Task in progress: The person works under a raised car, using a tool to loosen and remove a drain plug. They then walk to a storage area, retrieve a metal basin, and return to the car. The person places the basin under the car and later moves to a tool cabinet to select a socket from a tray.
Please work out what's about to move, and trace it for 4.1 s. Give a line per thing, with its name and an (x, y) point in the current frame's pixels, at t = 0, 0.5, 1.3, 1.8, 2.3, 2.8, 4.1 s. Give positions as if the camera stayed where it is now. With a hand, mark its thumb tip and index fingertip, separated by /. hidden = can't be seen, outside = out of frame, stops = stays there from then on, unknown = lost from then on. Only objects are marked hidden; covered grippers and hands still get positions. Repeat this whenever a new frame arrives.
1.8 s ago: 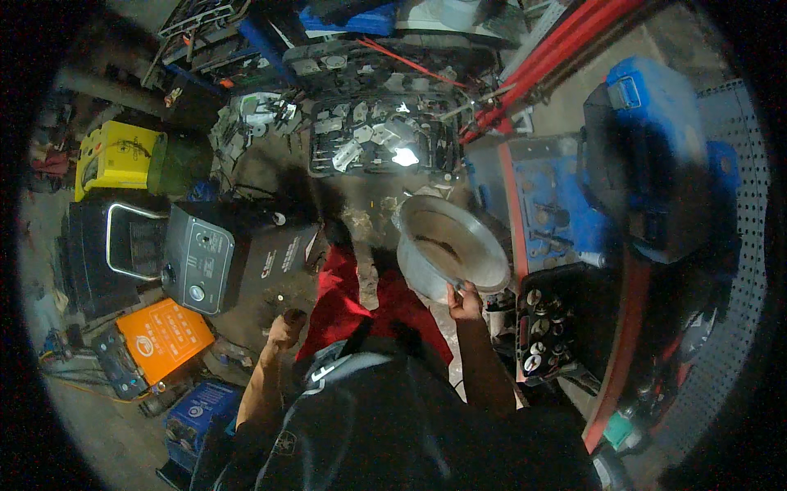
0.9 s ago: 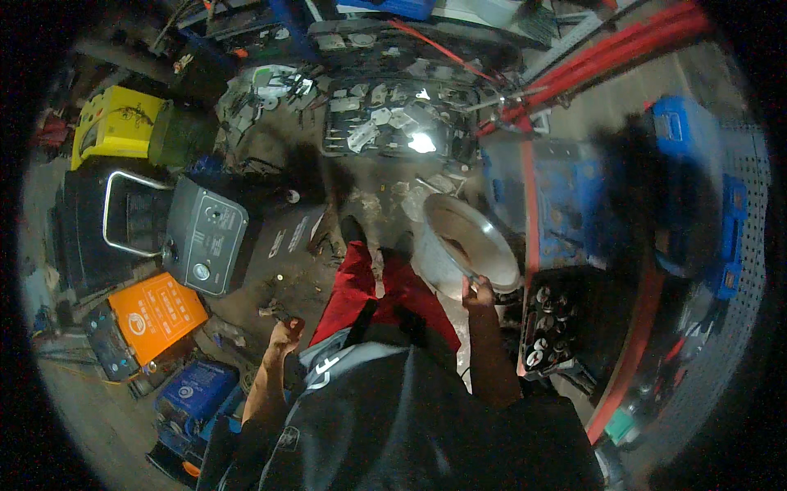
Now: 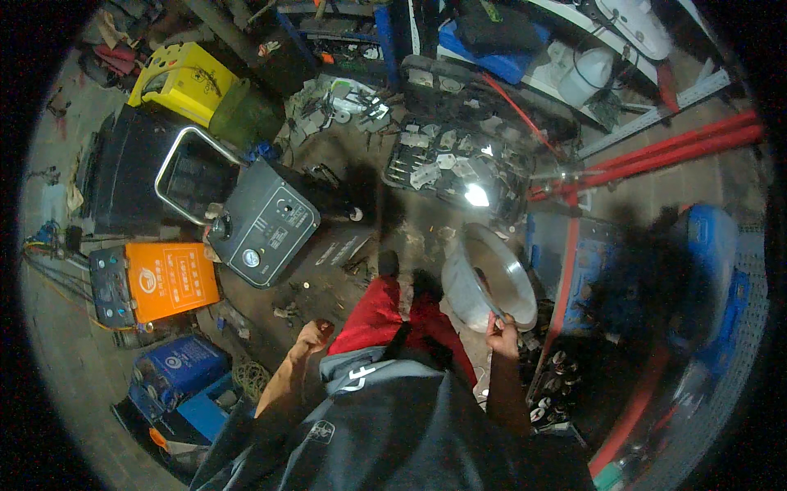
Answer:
gray metal basin: (488, 280) (465, 312) (418, 424) (404, 480) outside outside outside
left hand: (329, 331)/(325, 332) (336, 293)/(334, 293) (357, 317)/(355, 314) (391, 386)/(392, 381) (448, 396)/(448, 389) (462, 448)/(463, 442) outside
right hand: (507, 313)/(500, 312) (456, 362)/(457, 362) (396, 449)/(394, 444) (372, 480)/(373, 474) outside/(383, 490) outside outside

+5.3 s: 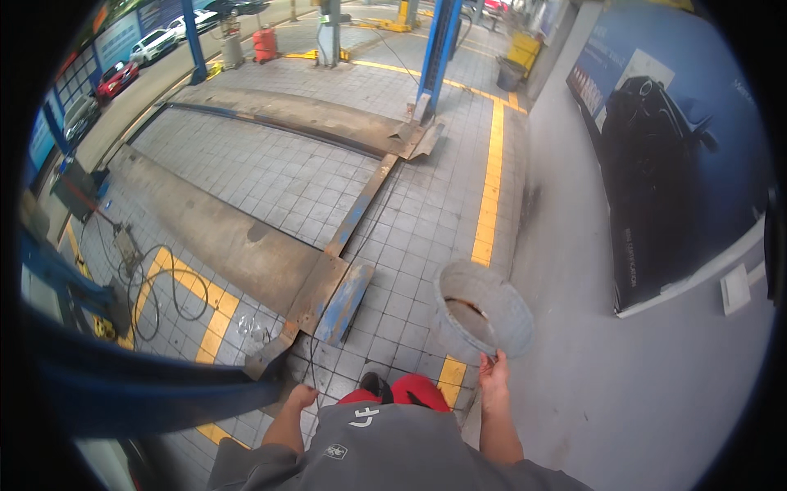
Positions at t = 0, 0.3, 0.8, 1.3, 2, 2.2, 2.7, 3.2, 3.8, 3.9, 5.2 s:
gray metal basin: (482, 311) (494, 253) (470, 152) (411, 90) (364, 50) (349, 45) (311, 35) (292, 35) (280, 33) (281, 32) (299, 30)
left hand: (318, 391)/(314, 395) (342, 291)/(339, 295) (357, 246)/(354, 255) (331, 120)/(330, 129) (317, 110)/(316, 118) (308, 107)/(310, 114) (269, 55)/(268, 59) (250, 72)/(249, 77) (229, 63)/(228, 67) (229, 58)/(228, 61) (256, 11)/(259, 9)
right hand: (500, 349)/(494, 354) (507, 287)/(502, 291) (483, 172)/(479, 176) (432, 98)/(428, 100) (377, 51)/(374, 55) (359, 47)/(357, 51) (322, 34)/(320, 39) (298, 35)/(297, 39) (286, 32)/(285, 35) (287, 31)/(285, 34) (300, 28)/(300, 29)

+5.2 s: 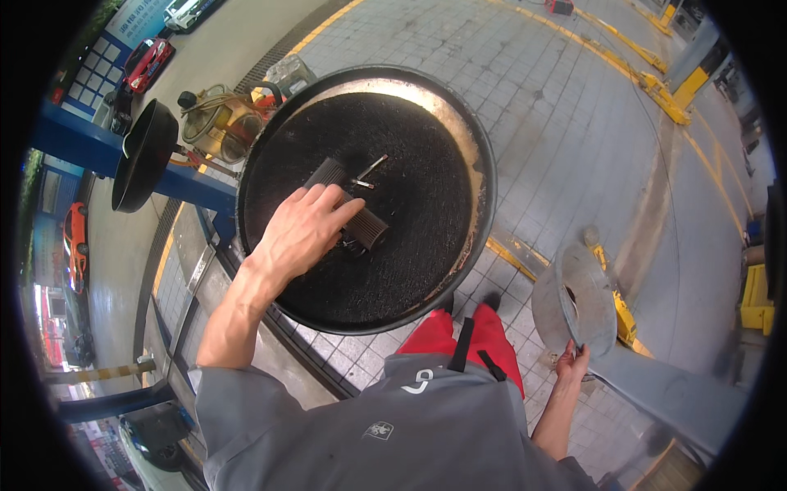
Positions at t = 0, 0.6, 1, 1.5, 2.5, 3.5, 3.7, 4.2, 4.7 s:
gray metal basin: (574, 303) (567, 269) (569, 262) (568, 265) (566, 261) (567, 262) (568, 265) (568, 268) (567, 256)
brown pleated oil filter: (363, 225) (295, 140) (313, 154) (324, 162) (341, 186) (382, 223) stops
black pleated oil filter: (326, 177) (326, 177) (326, 177) (335, 186) (311, 177) (336, 221) stops
small brass fitting: hidden hidden hidden hidden hidden (336, 176) (339, 177) (336, 164) (326, 156)
left hand: (338, 235)/(359, 205) (294, 163)/(279, 135) (308, 170)/(295, 143) (329, 211)/(310, 187) (307, 199)/(293, 182) (328, 178)/(328, 171) (333, 180)/(332, 170) (333, 174)/(330, 163) (327, 163)/(326, 158)
right hand: (585, 343)/(580, 341) (591, 303)/(584, 304) (594, 295)/(588, 297) (593, 296)/(586, 298) (593, 291)/(587, 293) (593, 294)/(587, 296) (593, 298)/(586, 300) (592, 299)/(585, 302) (592, 288)/(586, 291)

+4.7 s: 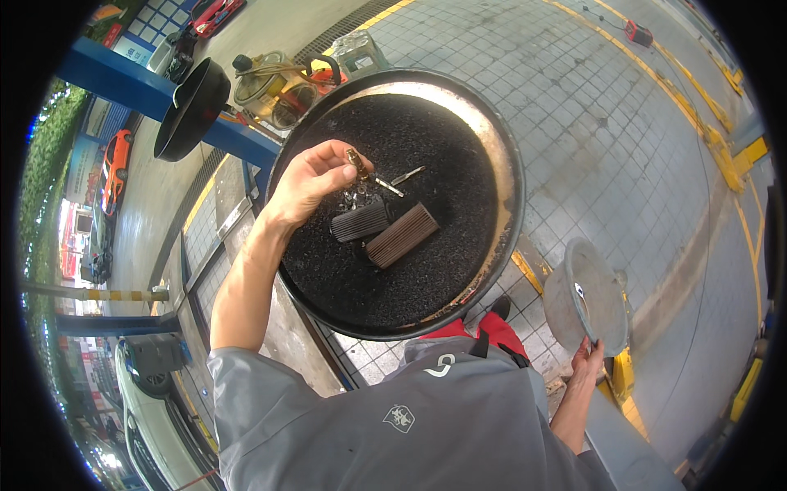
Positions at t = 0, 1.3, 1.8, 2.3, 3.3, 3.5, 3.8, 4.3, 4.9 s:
gray metal basin: (587, 298) (587, 307) (589, 308) (594, 319) (657, 325) (667, 332) (688, 334) (706, 350) (728, 364)
thin metal rod tool: (407, 176) (407, 176) (411, 170) (415, 174) (660, 170) (614, 165) (618, 160) (698, 187) (727, 230)
left hand: (356, 170)/(357, 163) (376, 183)/(382, 172) (397, 180)/(393, 169) (397, 178)/(396, 168) (647, 163)/(641, 155) (606, 161)/(601, 158) (612, 158)/(607, 157) (696, 185)/(692, 181) (726, 230)/(723, 228)
right hand: (600, 339)/(594, 339) (596, 347)/(589, 347) (592, 352)/(587, 349) (589, 358)/(585, 356) (638, 356)/(635, 353) (649, 359)/(645, 356) (675, 357)/(673, 353) (693, 359)/(693, 354) (722, 368)/(720, 365)

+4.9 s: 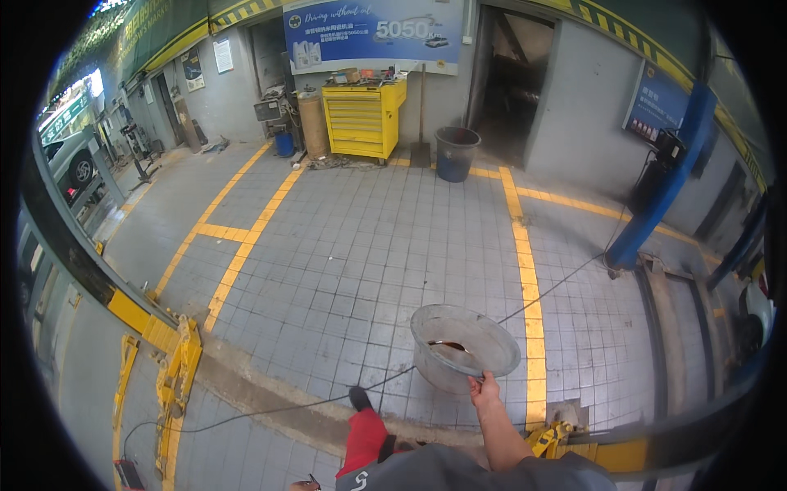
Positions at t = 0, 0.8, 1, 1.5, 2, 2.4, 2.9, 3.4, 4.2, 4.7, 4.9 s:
gray metal basin: (464, 346) (435, 232) (432, 210) (423, 171) (432, 166) (442, 162) (443, 173) (470, 167) (551, 159) (595, 170) (610, 176)
thin metal rod tool: (314, 480) (293, 264) (295, 255) (308, 215) (350, 116) (368, 93) (373, 87) hidden hidden hidden hidden
left hand: (313, 479)/(317, 486) (294, 268)/(291, 271) (297, 255)/(294, 262) (305, 218)/(304, 220) (351, 115)/(350, 117) (369, 93)/(366, 95) (376, 87)/(372, 88) (420, 104)/(421, 103) (498, 143)/(497, 143) (561, 146)/(562, 146) (542, 149)/(539, 148)
right hand: (485, 370)/(481, 374) (448, 244)/(444, 251) (440, 218)/(437, 223) (434, 179)/(430, 185) (438, 171)/(435, 176) (442, 167)/(440, 171) (443, 175)/(441, 178) (462, 169)/(459, 171) (547, 161)/(544, 162) (589, 172)/(587, 172) (606, 177)/(603, 179)

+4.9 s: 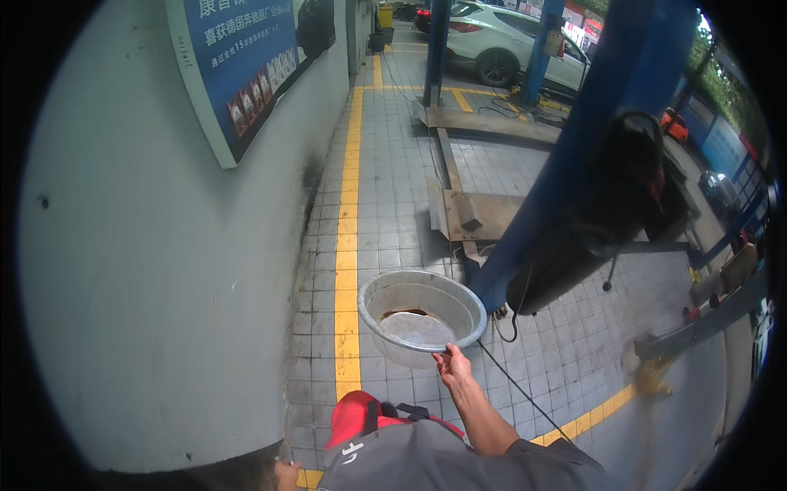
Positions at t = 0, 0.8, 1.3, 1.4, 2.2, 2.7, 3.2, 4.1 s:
gray metal basin: (422, 315) (434, 158) (436, 103) (433, 96) (408, 55) (385, 42) (369, 38) (329, 38)
small brass fitting: hidden (351, 132) (334, 198) (337, 188) (382, 30) (368, 25) (358, 27) (337, 28)
left hand: (302, 465)/(289, 463) (360, 133)/(351, 133) (338, 198)/(329, 200) (343, 187)/(334, 191) (383, 31)/(381, 30) (371, 24)/(369, 25) (361, 28)/(359, 28) (339, 27)/(337, 28)
right hand: (449, 345)/(444, 349) (457, 176)/(454, 179) (450, 114)/(448, 117) (445, 106)/(443, 109) (419, 58)/(418, 60) (398, 44)/(397, 45) (381, 38)/(380, 40) (340, 34)/(340, 35)

